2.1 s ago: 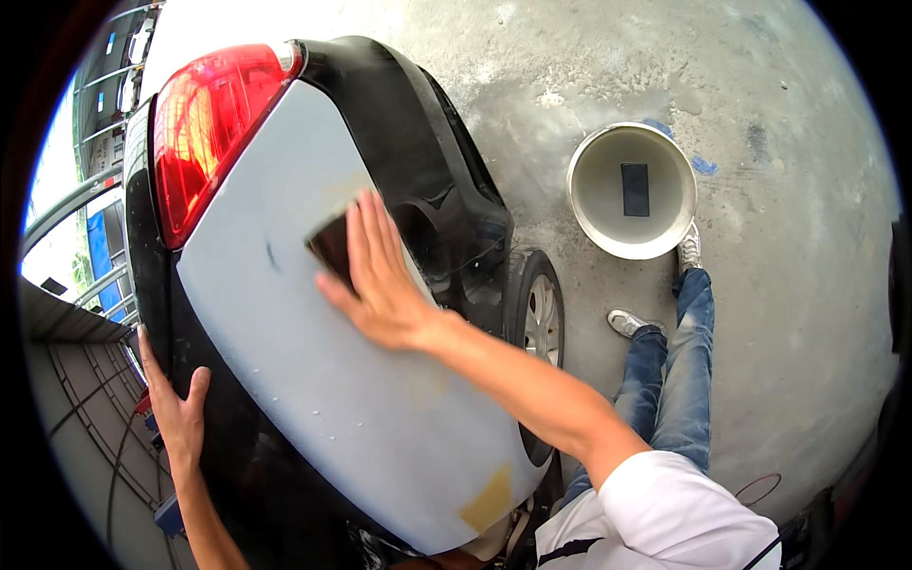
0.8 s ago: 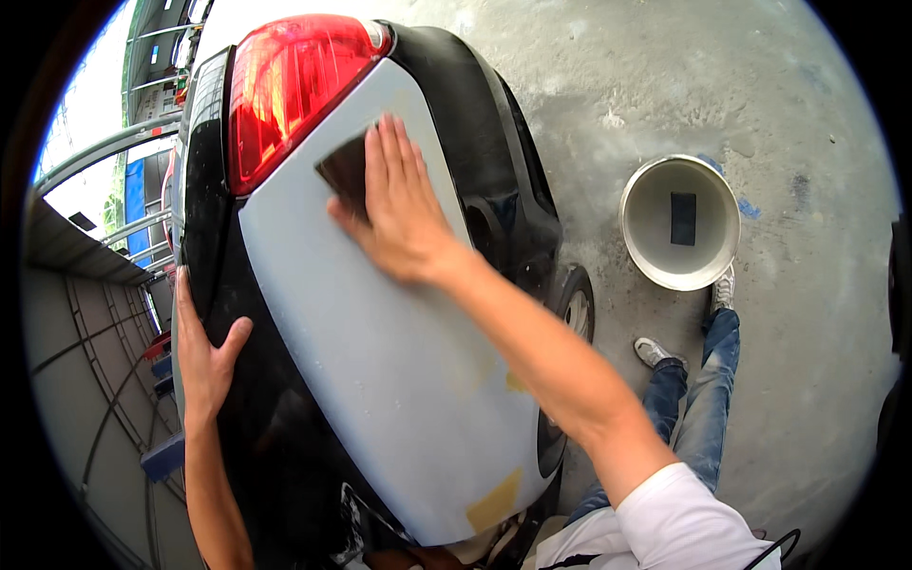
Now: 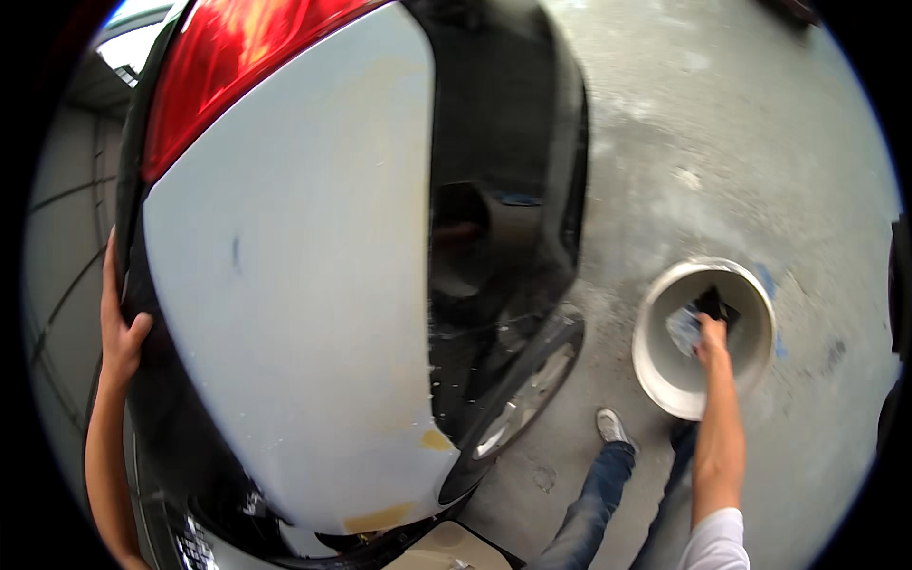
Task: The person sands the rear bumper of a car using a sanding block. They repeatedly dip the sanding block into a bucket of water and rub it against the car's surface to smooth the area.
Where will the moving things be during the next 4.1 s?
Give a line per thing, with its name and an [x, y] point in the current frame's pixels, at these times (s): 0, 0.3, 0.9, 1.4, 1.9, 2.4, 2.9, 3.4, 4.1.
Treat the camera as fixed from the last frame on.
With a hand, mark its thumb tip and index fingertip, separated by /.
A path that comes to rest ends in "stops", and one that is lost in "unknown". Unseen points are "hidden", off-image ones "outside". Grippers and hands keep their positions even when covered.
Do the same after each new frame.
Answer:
dark folded sandpaper sheet: [700, 319] [709, 320] [511, 300] [652, 332] [231, 308] [227, 295] [231, 292] [286, 421] [215, 316]
left hand: [149, 313]/[118, 230] [153, 300]/[117, 236] [386, 296]/[389, 216] [304, 307]/[240, 223] [334, 419]/[288, 368] [335, 468]/[303, 438] stops
right hand: [705, 312]/[707, 310] [723, 308]/[708, 305] [522, 275]/[468, 251] [659, 332]/[636, 273] [265, 310]/[192, 261] [255, 314]/[201, 247] [249, 312]/[210, 253] [306, 409]/[258, 371] [245, 341]/[206, 280]

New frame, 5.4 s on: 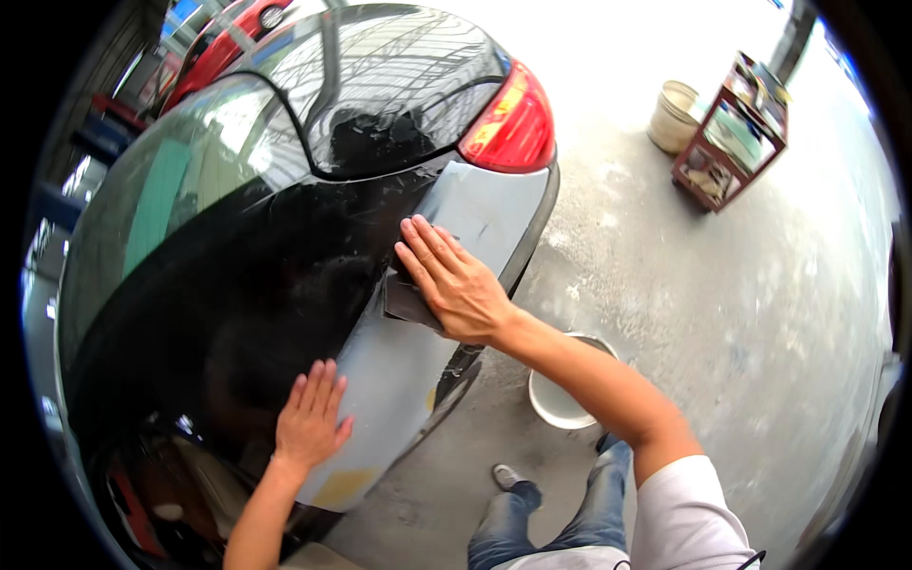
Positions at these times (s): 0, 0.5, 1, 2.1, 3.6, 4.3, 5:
dark folded sandpaper sheet: [413, 289] [466, 267] [449, 262] [441, 238] [417, 231] [418, 246] [451, 241]
left hand: [347, 410]/[339, 366] [399, 345]/[385, 288] [397, 347]/[381, 292] [395, 352]/[378, 298] [399, 342]/[382, 287] [396, 342]/[379, 284] [393, 347]/[376, 294]
right hand: [429, 293]/[406, 240] [478, 269]/[427, 231] [467, 260]/[433, 211] [468, 253]/[440, 194] [432, 265]/[439, 188] [442, 277]/[437, 201] [476, 261]/[452, 186]

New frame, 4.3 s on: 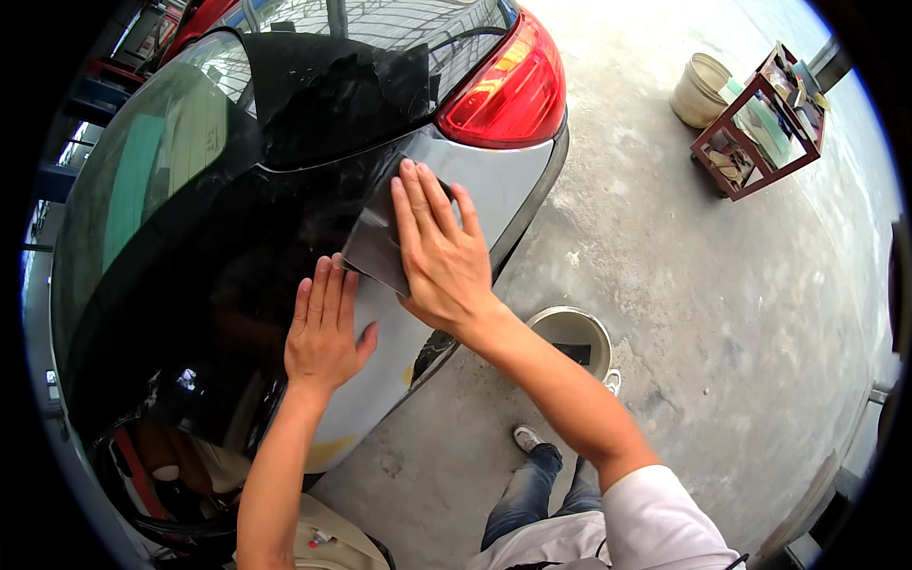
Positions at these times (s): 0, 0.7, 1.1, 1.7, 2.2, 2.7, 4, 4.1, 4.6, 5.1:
dark folded sandpaper sheet: [386, 231] [423, 227] [430, 218] [425, 222] [429, 231] [427, 225] [422, 214] [432, 221] [419, 239] [418, 251]
right hand: [414, 264]/[409, 179] [453, 249]/[427, 162] [461, 246]/[440, 157] [457, 243]/[434, 161] [455, 254]/[433, 170] [447, 249]/[433, 158] [449, 241]/[415, 157] [458, 245]/[425, 162] [446, 262]/[417, 178] [434, 261]/[402, 195]

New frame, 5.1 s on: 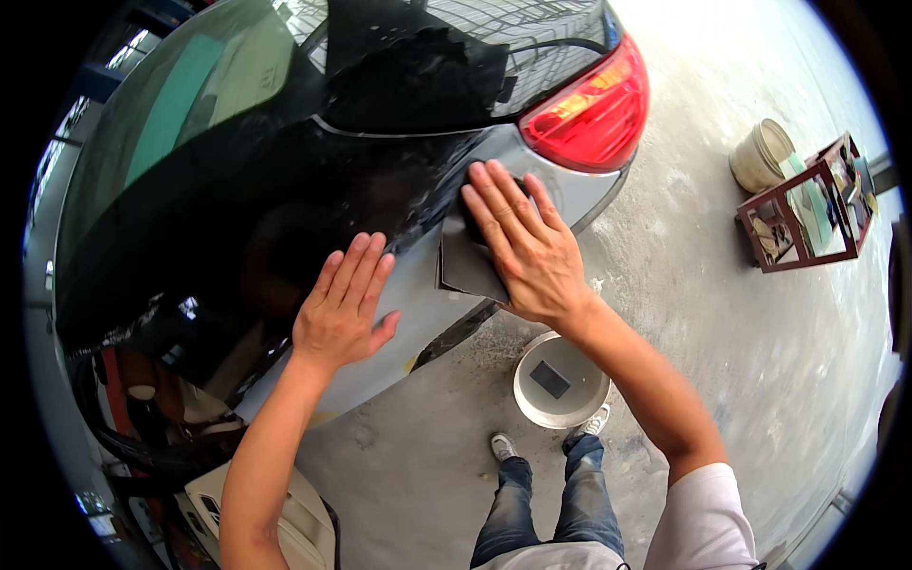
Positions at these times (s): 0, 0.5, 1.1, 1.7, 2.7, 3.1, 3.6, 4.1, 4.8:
dark folded sandpaper sheet: [475, 248] [406, 323] [353, 366] [447, 287] [376, 361] [324, 382] [558, 380] [559, 369] [523, 305]
left hand: [388, 311]/[385, 251] [309, 379]/[288, 350] [318, 370]/[297, 341] [307, 374]/[285, 344] [312, 370]/[286, 343] [305, 368]/[280, 340] [277, 373]/[246, 345] [258, 379]/[225, 351] [430, 275]/[447, 219]
right hand: [487, 262]/[473, 187] [422, 320]/[385, 275] [368, 360]/[322, 338] [455, 281]/[423, 242] [390, 345]/[348, 323] [350, 367]/[308, 347] [563, 372]/[560, 365] [562, 370]/[558, 364] [532, 300]/[508, 292]

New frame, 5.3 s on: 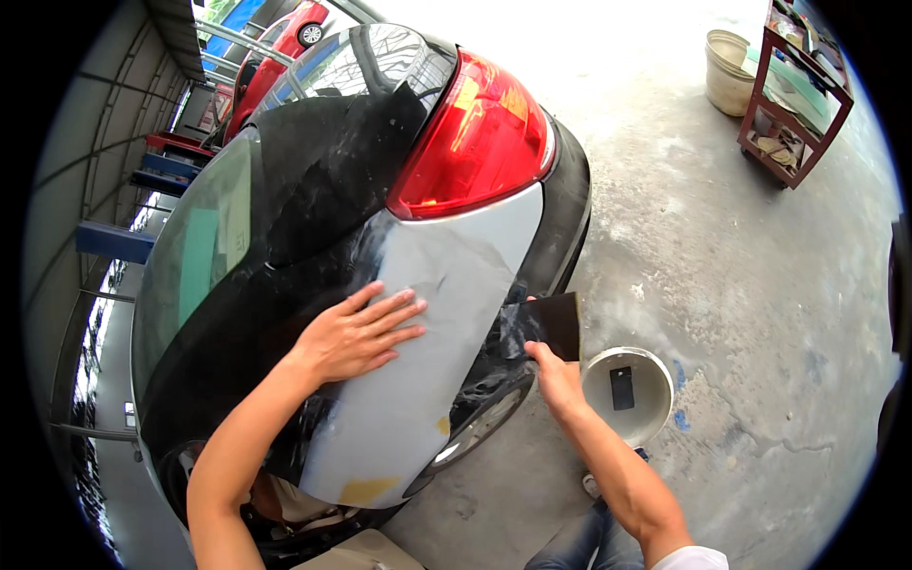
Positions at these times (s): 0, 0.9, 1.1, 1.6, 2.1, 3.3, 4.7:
dark folded sandpaper sheet: [540, 329] [544, 292] [548, 329] [382, 320] [437, 316] [428, 306] [422, 308]
left hand: [387, 348]/[420, 317] [377, 177]/[370, 116] [378, 178]/[366, 116] [375, 173]/[368, 113] [380, 175]/[370, 116] stops
right hand: [526, 340]/[526, 308] [556, 286]/[550, 266] [554, 323]/[552, 312] [397, 320]/[378, 276] [435, 311]/[413, 270] [430, 305]/[401, 262] [431, 312]/[413, 252]

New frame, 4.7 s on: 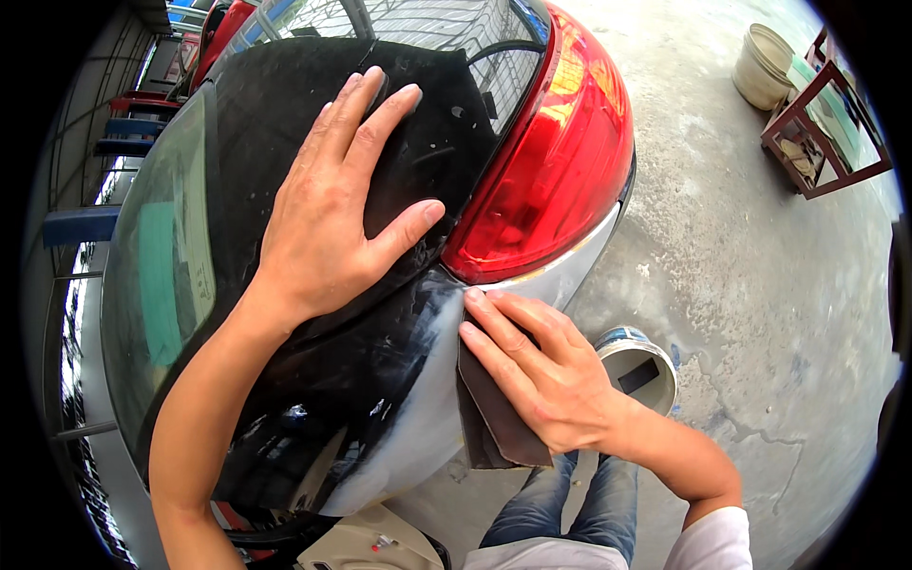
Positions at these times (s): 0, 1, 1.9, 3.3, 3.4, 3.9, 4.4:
dark folded sandpaper sheet: [499, 399] [522, 396] [617, 338] [610, 315] [611, 311] [619, 310] [602, 320]
left hand: [425, 203]/[409, 91] [418, 208]/[402, 96] [469, 269]/[490, 191] [365, 121]/[351, 65] [365, 122]/[350, 65] [371, 122]/[353, 65] [374, 124]/[357, 62]
right hand: [506, 398]/[479, 316] [528, 404]/[501, 322] [619, 337]/[617, 313] [590, 251]/[581, 265] [588, 247]/[580, 262] [593, 245]/[588, 260] [579, 254]/[575, 263]

